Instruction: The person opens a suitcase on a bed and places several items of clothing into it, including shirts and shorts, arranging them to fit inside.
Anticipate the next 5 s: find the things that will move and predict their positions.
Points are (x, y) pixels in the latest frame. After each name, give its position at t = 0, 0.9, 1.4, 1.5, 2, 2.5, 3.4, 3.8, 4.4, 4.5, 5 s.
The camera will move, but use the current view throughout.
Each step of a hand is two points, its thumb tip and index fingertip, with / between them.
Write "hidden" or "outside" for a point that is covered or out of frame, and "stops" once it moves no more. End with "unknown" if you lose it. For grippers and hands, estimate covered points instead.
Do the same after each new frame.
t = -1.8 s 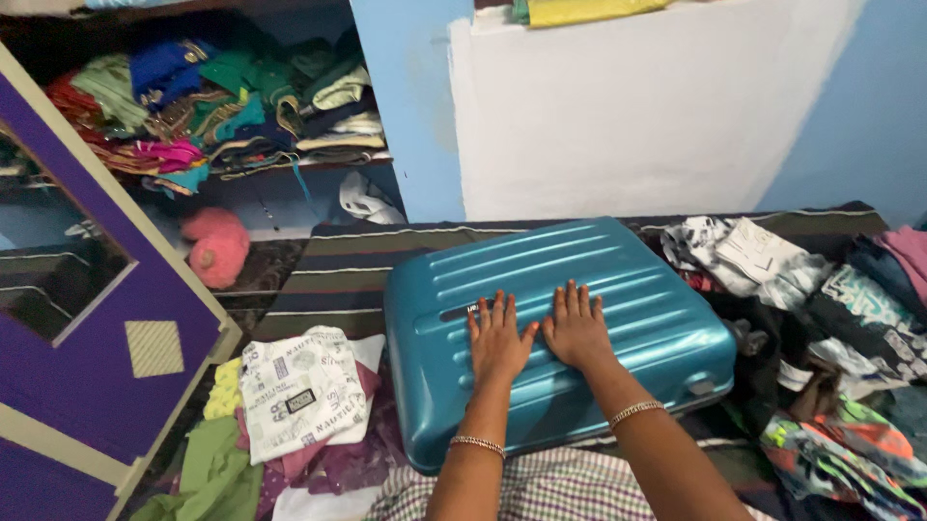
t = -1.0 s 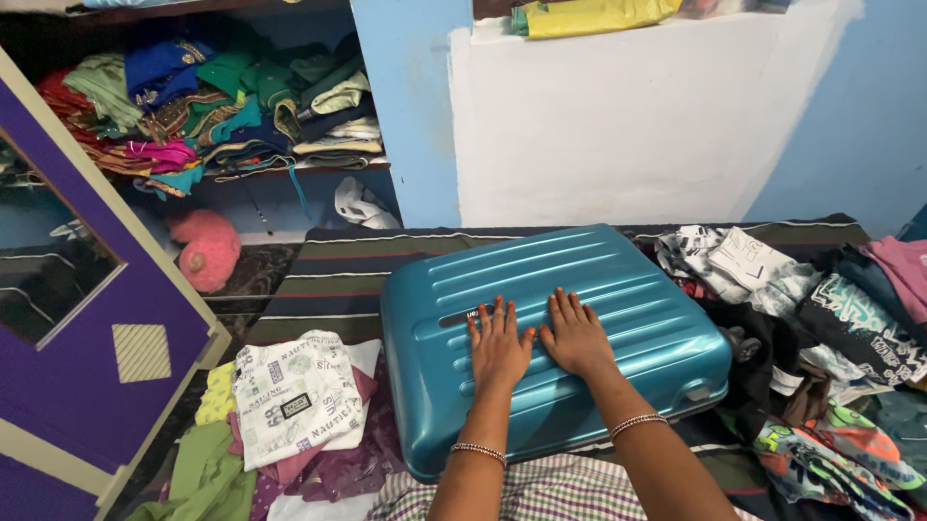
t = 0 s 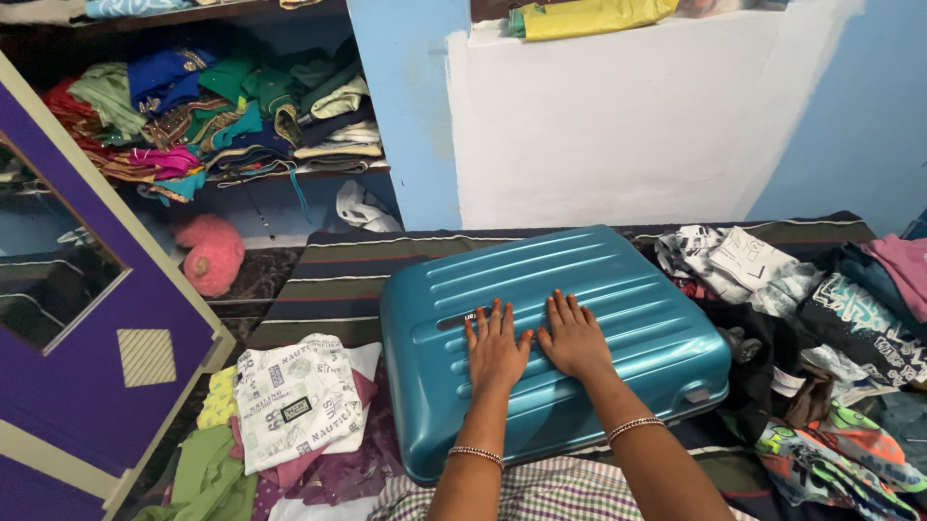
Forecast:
teal hard-shell suitcase: (553, 343) (553, 343) (553, 343) (553, 343) (549, 338) (552, 352) (549, 337) (544, 335) (556, 333) (557, 335) (534, 341)
left hand: (530, 331)/(506, 303) (529, 330)/(506, 300) (522, 334)/(501, 307) (517, 354)/(496, 325) (463, 429)/(438, 394) (428, 395)/(405, 376) (404, 413)/(429, 403) (408, 419)/(435, 411) (391, 360)/(413, 366) (384, 350)/(408, 359) (366, 351)/(383, 375)
right hand: (540, 329)/(552, 296) (540, 328)/(551, 295) (567, 374)/(564, 347) (573, 397)/(574, 363) (573, 405)/(578, 370) (569, 413)/(589, 374) (609, 361)/(655, 338) (613, 352)/(657, 330) (623, 376)/(662, 381) (625, 373)/(668, 384) (641, 375)/(655, 375)

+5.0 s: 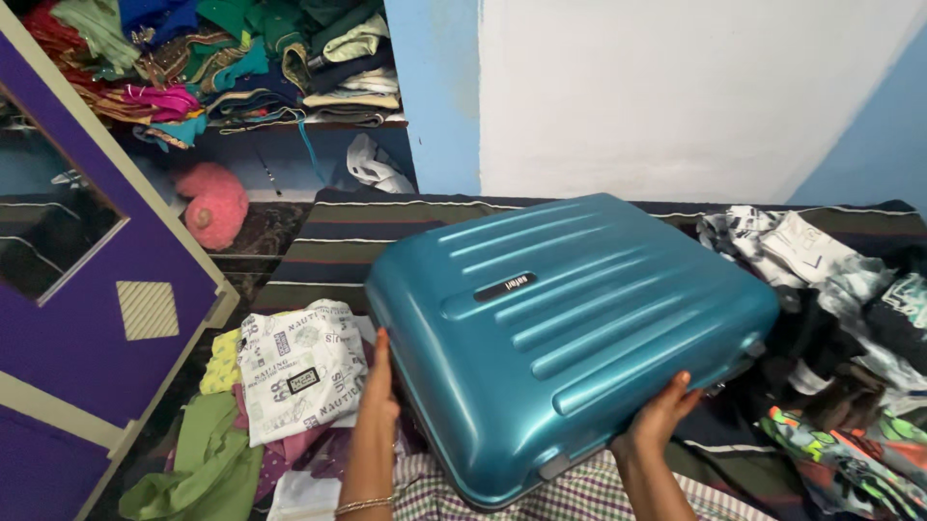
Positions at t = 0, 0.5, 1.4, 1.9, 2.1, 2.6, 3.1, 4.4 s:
teal hard-shell suitcase: (568, 330) (505, 317) (554, 315) stops
black garment: (797, 352) (797, 352) (722, 348) (695, 338) (689, 347) (711, 356) (793, 395) (913, 470)
olive green shirt with logo: hidden hidden hidden (754, 330) (754, 330) hidden hidden (737, 355)
left hand: (380, 328)/(396, 351) (351, 378)/(383, 381) (595, 383)/(579, 340) (694, 357)/(681, 309) (693, 356)/(683, 311) (698, 357)/(688, 315) (767, 400)/(762, 353) (722, 466)/(712, 435)
right hand: (688, 377)/(697, 376) (647, 307)/(637, 312) (727, 353)/(756, 336) (659, 364)/(689, 328) (651, 373)/(664, 336) (716, 396)/(751, 375) (850, 460)/(898, 417) (733, 389)/(736, 357)

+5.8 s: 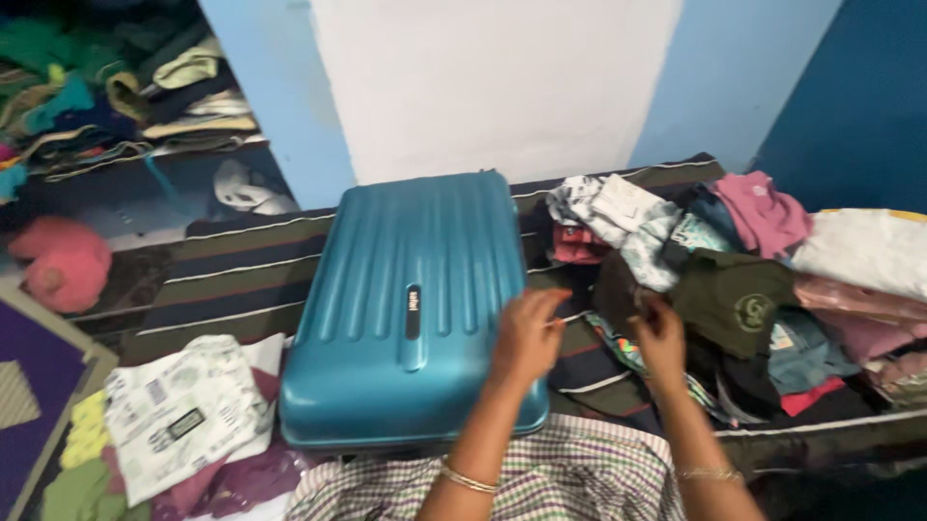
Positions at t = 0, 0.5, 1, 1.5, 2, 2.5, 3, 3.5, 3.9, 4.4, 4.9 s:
teal hard-shell suitcase: (420, 304) (447, 317) (434, 309) (444, 297) (448, 290) (462, 299) (457, 297) (471, 303) (479, 322) (481, 342) (492, 336)
left hand: (561, 324)/(564, 295) (382, 342)/(346, 319) (307, 342)/(314, 345) (337, 373)/(330, 378) (356, 393)/(363, 389) (449, 438)/(421, 422) (416, 417)/(404, 407) (384, 365)/(378, 388) (476, 415)/(473, 419) (503, 454)/(512, 450) (277, 414)/(278, 410)
right hand: (630, 317)/(642, 296) (548, 372)/(572, 359) (539, 351)/(551, 335) (562, 306)/(569, 299) (570, 287)/(585, 299) (548, 323)/(580, 312) (446, 435)/(459, 376) (473, 430)/(488, 382) (597, 408)/(600, 347) (643, 380)/(645, 342) (670, 333)/(647, 345)

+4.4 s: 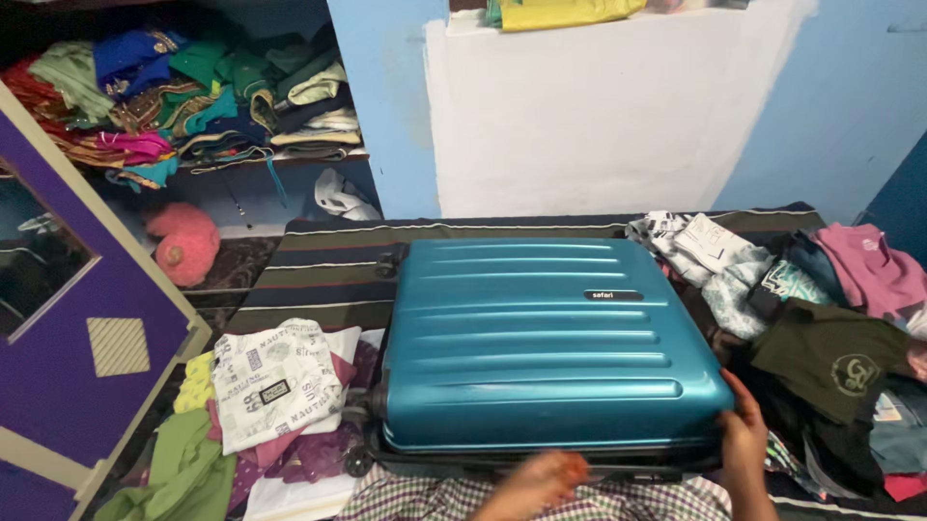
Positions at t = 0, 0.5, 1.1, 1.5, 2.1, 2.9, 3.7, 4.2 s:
teal hard-shell suitcase: (547, 350) (559, 346) (554, 350) (552, 349) (543, 342) (542, 346) (538, 307) (553, 284)
left hand: (567, 463)/(575, 461) (353, 387)/(353, 384) (356, 398)/(374, 391) (350, 397)/(361, 391) (395, 412)/(361, 398) (386, 314)/(351, 318) (586, 454)/(568, 441) (452, 405)/(445, 389)
right hand: (724, 414)/(730, 374) (758, 370)/(728, 380) (756, 385)/(729, 389) (756, 399)/(731, 401) (748, 412)/(735, 398) (708, 371)/(721, 294) (719, 197)/(710, 139) (771, 152)/(785, 152)

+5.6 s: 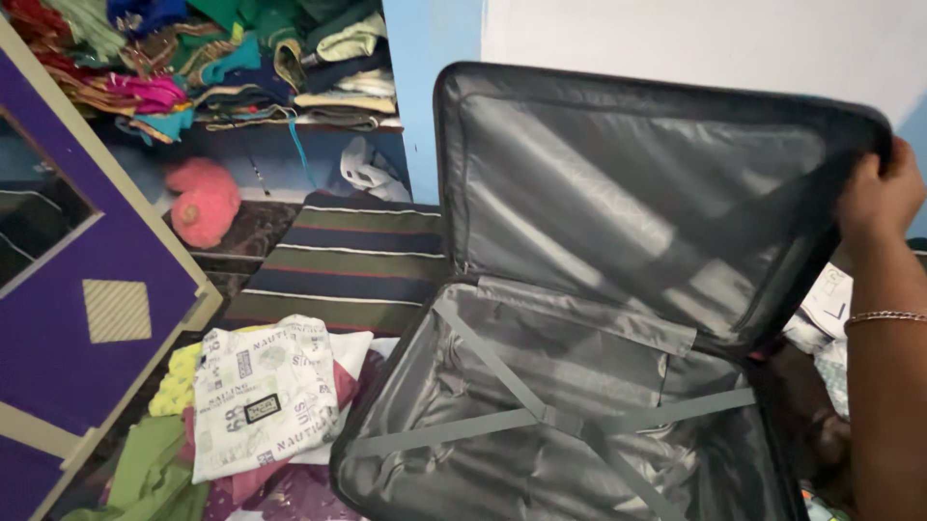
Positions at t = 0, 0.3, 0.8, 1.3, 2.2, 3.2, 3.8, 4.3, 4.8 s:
teal hard-shell suitcase: (601, 333) (608, 337) (591, 339) (574, 338) (557, 388) (567, 399) stops
left hand: (484, 481)/(456, 451) (471, 477)/(453, 452) (473, 478)/(462, 463) (470, 488)/(465, 484) outside outside/(533, 515) (542, 455)/(535, 451) (544, 447)/(539, 444) (528, 448)/(525, 447)
right hand: (870, 159)/(873, 140) (797, 210)/(825, 174) (752, 236)/(756, 215) (719, 285)/(718, 282) outside/(563, 501) (585, 476)/(577, 455) (571, 472)/(574, 453) (576, 477)/(577, 458) (587, 459)/(597, 446)

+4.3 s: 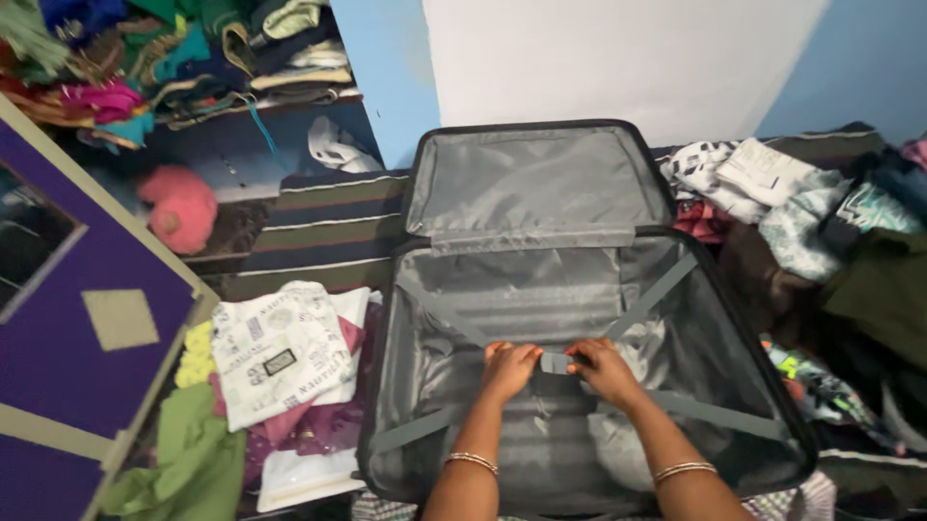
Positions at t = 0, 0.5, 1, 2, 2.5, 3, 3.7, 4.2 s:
olive green shirt with logo: (884, 297) (884, 297) (884, 297) (884, 297) (884, 297) (884, 297) (893, 286) (926, 294)
left hand: (540, 352)/(535, 352) (526, 356)/(523, 357) (497, 366)/(493, 362) (365, 351)/(345, 345) (560, 348)/(548, 328) (670, 366)/(670, 353) (826, 382)/(822, 353) (825, 375)/(820, 363)
right hand: (570, 370)/(569, 354) (578, 352)/(585, 340) (583, 382)/(582, 362) (591, 382)/(597, 362) (608, 365)/(609, 347) (843, 366)/(852, 341) (906, 320)/outside outside

